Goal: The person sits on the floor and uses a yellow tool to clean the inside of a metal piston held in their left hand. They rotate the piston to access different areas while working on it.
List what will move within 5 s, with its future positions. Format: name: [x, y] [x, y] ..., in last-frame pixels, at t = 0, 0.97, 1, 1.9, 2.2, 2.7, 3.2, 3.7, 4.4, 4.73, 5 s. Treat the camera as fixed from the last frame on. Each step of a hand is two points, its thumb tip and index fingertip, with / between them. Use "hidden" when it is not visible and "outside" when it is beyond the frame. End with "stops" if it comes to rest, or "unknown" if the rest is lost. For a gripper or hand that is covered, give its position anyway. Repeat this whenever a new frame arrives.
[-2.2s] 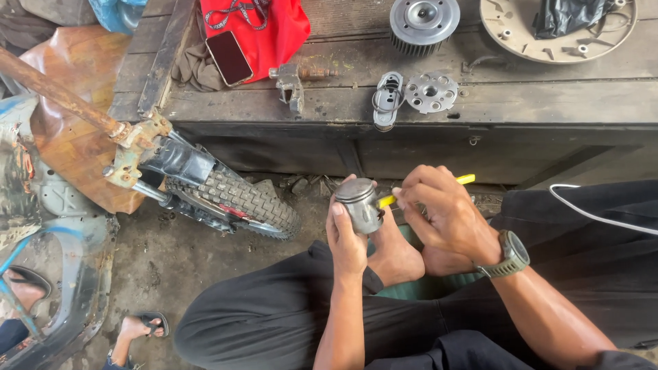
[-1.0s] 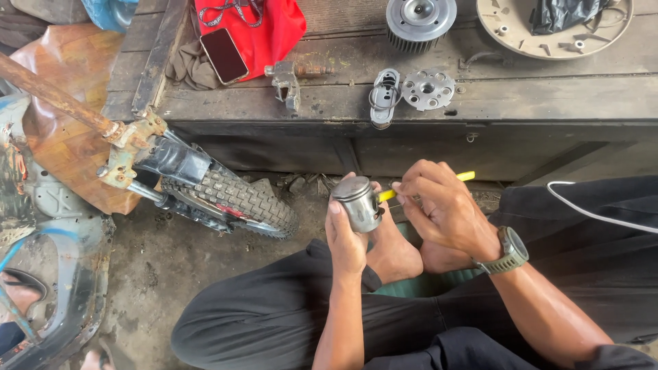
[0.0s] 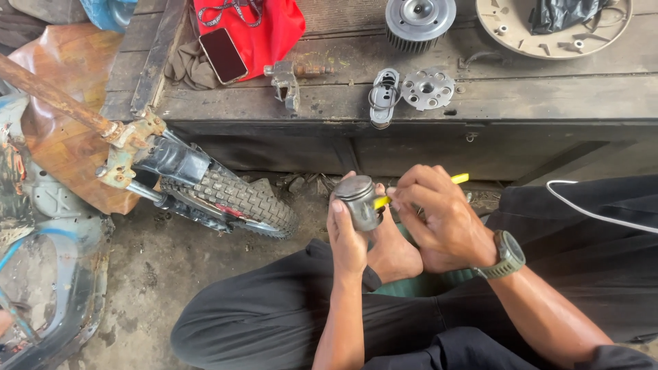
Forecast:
yellow stick tool: [421, 190] [421, 191] [418, 194] [422, 186] [422, 187] [410, 199] [418, 189] [404, 205] [408, 202] [412, 199] [416, 195]
right hand: [397, 203]/[398, 209] [397, 204]/[398, 213] [395, 207]/[396, 217] [399, 198]/[401, 206] [399, 199]/[401, 206] [387, 213]/[388, 222] [394, 201]/[397, 207] [385, 218]/[385, 225] [386, 215]/[389, 224] [392, 209]/[394, 218] [393, 207]/[395, 217]

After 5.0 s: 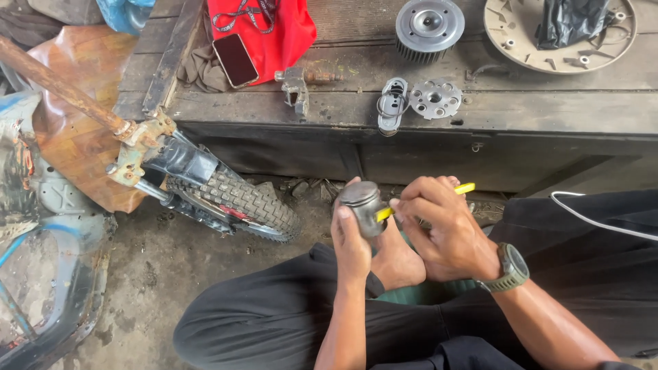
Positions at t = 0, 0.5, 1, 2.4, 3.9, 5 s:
yellow stick tool: [425, 201] [429, 193] [425, 198] [429, 188] [410, 200] [420, 193]
right hand: [401, 212]/[404, 222] [406, 204]/[406, 210] [401, 211]/[402, 220] [406, 201]/[407, 206] [388, 215]/[389, 220] [398, 207]/[398, 208]

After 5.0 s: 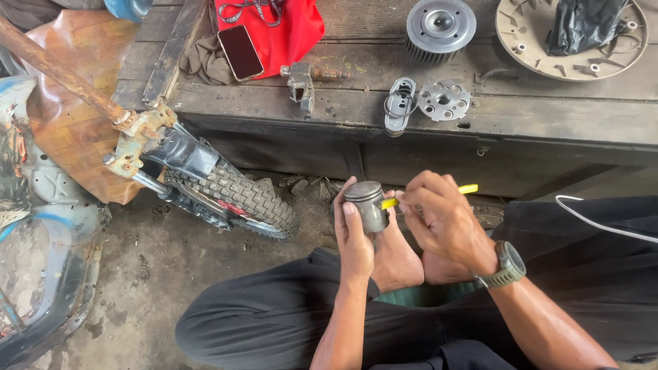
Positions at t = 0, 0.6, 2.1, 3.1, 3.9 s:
yellow stick tool: [429, 196] [426, 197] [423, 202] [412, 218] [409, 217]
left hand: [348, 208]/[356, 179] [340, 207]/[352, 179] [336, 204]/[349, 179] [335, 201]/[350, 180] [340, 200]/[355, 179]
right hand: [405, 210]/[406, 210] [402, 207]/[402, 213] [399, 212]/[399, 218] [387, 220]/[388, 226] [385, 218]/[389, 231]

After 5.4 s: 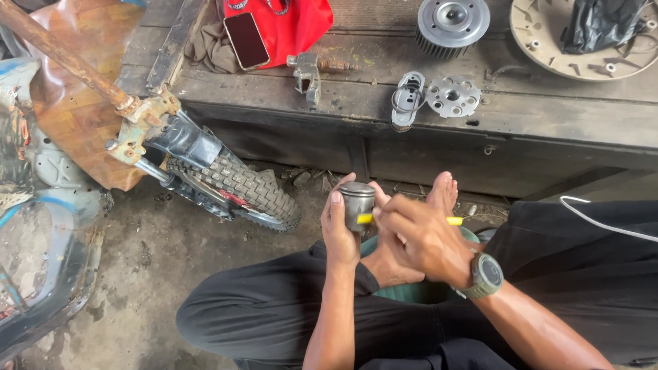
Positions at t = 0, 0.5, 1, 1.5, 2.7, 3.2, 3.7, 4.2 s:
yellow stick tool: [410, 220] [411, 219] [410, 217] [407, 227] [402, 227] [400, 226] [400, 233] [399, 224]
left hand: [338, 194]/[353, 175] [342, 194]/[357, 174] [340, 192]/[354, 172] [332, 195]/[345, 172] [337, 196]/[347, 173] [345, 195]/[354, 172] [330, 197]/[339, 171] [343, 197]/[352, 173]
right hand: [384, 219]/[381, 225] [387, 219]/[389, 229] [387, 216]/[384, 222] [384, 222]/[381, 222] [381, 218]/[382, 218] [382, 214]/[380, 215] [381, 221]/[378, 222] [384, 212]/[378, 210]

